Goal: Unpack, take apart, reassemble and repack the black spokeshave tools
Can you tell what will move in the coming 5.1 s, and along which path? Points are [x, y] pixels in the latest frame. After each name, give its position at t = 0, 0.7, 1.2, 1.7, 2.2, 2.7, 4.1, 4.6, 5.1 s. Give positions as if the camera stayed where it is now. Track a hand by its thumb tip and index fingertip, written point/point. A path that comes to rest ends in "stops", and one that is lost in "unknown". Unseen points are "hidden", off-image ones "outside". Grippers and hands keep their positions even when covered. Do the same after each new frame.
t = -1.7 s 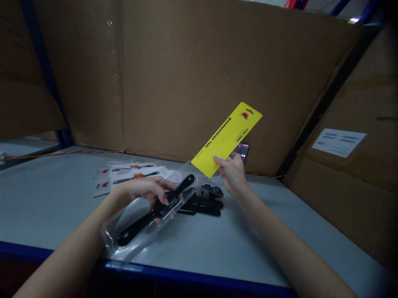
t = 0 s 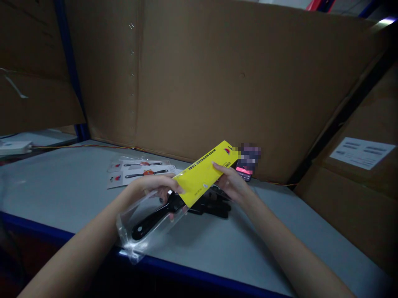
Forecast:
yellow backing card: [206, 173] [188, 185] [175, 199] [167, 202] [171, 169] [165, 160] [187, 157] [176, 153] [119, 145]
clear plastic blister: [167, 210] [156, 210] [138, 234] hidden hidden hidden hidden hidden [120, 152]
black spokeshave: [174, 204] [150, 215] [141, 233] hidden hidden hidden hidden hidden hidden
left hand: [182, 192]/[196, 189] [184, 166]/[194, 182] [186, 176]/[193, 188] [187, 178]/[191, 189] [173, 156]/[174, 155] [170, 151]/[169, 151] [159, 146]/[162, 146] [155, 147]/[155, 144] [91, 147]/[94, 146]
right hand: [212, 166]/[210, 163] [213, 165]/[212, 163] [202, 172]/[202, 167] [198, 172]/[199, 163] [192, 176]/[181, 178] [186, 185]/[183, 183] [220, 163]/[218, 158] [218, 160]/[215, 158] [219, 163]/[218, 161]

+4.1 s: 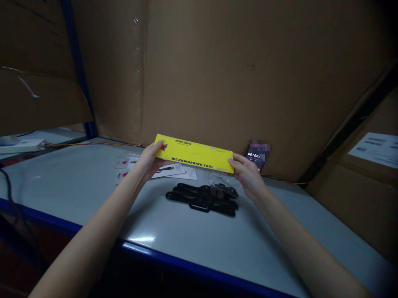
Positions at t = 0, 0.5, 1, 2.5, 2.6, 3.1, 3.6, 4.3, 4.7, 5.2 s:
yellow backing card: [194, 154] [183, 150] [126, 142] [174, 158] [173, 158] [172, 160] [177, 163] stops
clear plastic blister: hidden hidden [127, 148] [173, 156] [172, 155] [172, 157] [177, 161] stops
black spokeshave: [200, 204] [200, 204] [200, 204] [200, 204] [200, 204] [203, 204] [207, 197] [195, 171] [197, 180] [201, 195]
gray metal blade: [216, 192] [216, 192] [216, 192] [216, 192] [216, 192] hidden hidden [219, 190] [217, 190] [237, 168]
left hand: [165, 143]/[169, 142] [162, 144]/[161, 140] [100, 144]/[102, 143] [154, 152]/[158, 153] [152, 153]/[156, 154] [147, 160]/[157, 161] [200, 174]/[204, 175] [197, 179]/[203, 181] [199, 184]/[201, 186] [204, 179]/[209, 202]
right hand: [228, 160]/[226, 154] [227, 157]/[223, 155] [228, 159]/[226, 158] [226, 163]/[223, 162] [222, 169]/[220, 168] [216, 213]/[217, 205] [221, 199]/[222, 201] [229, 187]/[229, 186] [220, 195]/[226, 189] [237, 171]/[241, 168]

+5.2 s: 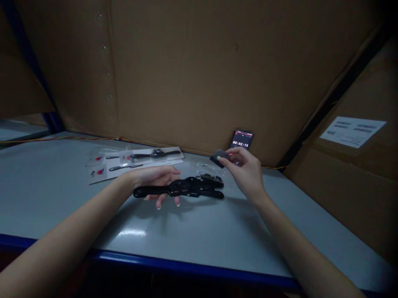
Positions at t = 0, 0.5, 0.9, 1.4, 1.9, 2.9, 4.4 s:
black spokeshave: [179, 189] [184, 197] [185, 190] [178, 185] [179, 178] [175, 175] [175, 176]
gray metal blade: [219, 158] [189, 185] [182, 185] [179, 180] [179, 173] stops
left hand: [182, 172]/[187, 196] [188, 193]/[188, 208] [184, 195]/[188, 199] [181, 189]/[186, 192] [185, 175]/[185, 187] [181, 176]/[181, 179] [181, 174]/[182, 182]
right hand: [217, 160]/[222, 158] [187, 188]/[188, 186] [196, 182]/[198, 176] unknown

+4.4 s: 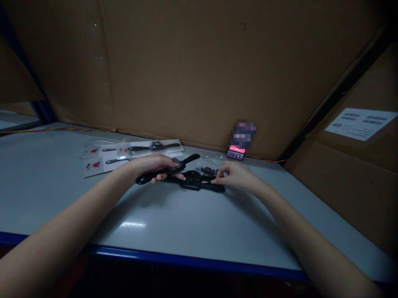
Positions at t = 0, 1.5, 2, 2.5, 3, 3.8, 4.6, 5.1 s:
black spokeshave: [175, 168] [184, 184] [186, 184] [185, 183] [186, 184] [186, 182] [186, 180] [187, 179]
gray metal blade: [177, 164] [184, 180] hidden hidden hidden hidden hidden hidden
small black cap plate: [211, 177] [208, 168] [190, 179] [186, 179] [185, 179] [187, 175] stops
small silver screw: hidden hidden [200, 169] [193, 175] [187, 181] hidden hidden [190, 175]
left hand: [181, 167]/[182, 174] [184, 189]/[190, 191] [186, 187]/[189, 188] [184, 186]/[190, 188] [185, 188]/[192, 189] [192, 186]/[197, 188] [192, 182]/[195, 183] [193, 183]/[197, 185]
right hand: [213, 182]/[218, 183] [206, 165]/[195, 159] [198, 172]/[200, 166] [195, 178]/[189, 174] [193, 182]/[185, 183] [190, 176]/[195, 179] [186, 180]/[195, 184] [195, 173]/[193, 174]

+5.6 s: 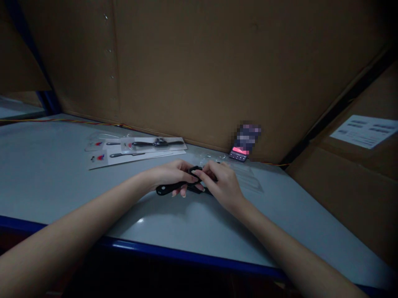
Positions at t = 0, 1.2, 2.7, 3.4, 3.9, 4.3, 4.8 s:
right hand: [197, 173]/[204, 179] [203, 177]/[194, 172] [204, 174]/[196, 173] [202, 176]/[192, 171] [202, 174]/[197, 171] [197, 174]/[201, 176] [206, 169]/[205, 167]

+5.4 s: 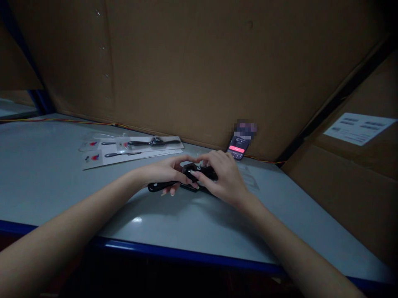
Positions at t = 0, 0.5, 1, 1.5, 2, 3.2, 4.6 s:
black spokeshave: [190, 173] [190, 178] [189, 177] [190, 180] [190, 181] [194, 157] [184, 168]
small black cap plate: [190, 170] [191, 174] [190, 174] [191, 176] [190, 176] [194, 154] [185, 163]
small silver screw: [190, 172] [191, 175] [190, 174] [192, 177] hidden [196, 155] hidden
clear plastic blister: [237, 173] [237, 173] [237, 173] [237, 173] hidden hidden [195, 172]
left hand: [194, 184]/[202, 165] [191, 191]/[199, 170] [191, 191]/[199, 169] [188, 184]/[191, 191] [192, 196]/[188, 198] [199, 167]/[198, 163] [184, 146]/[193, 167]
right hand: [196, 175]/[197, 164] [195, 189]/[187, 165] [195, 188]/[187, 168] [192, 192]/[186, 167] [197, 182]/[196, 176] [209, 158]/[211, 161] [211, 176]/[210, 153]

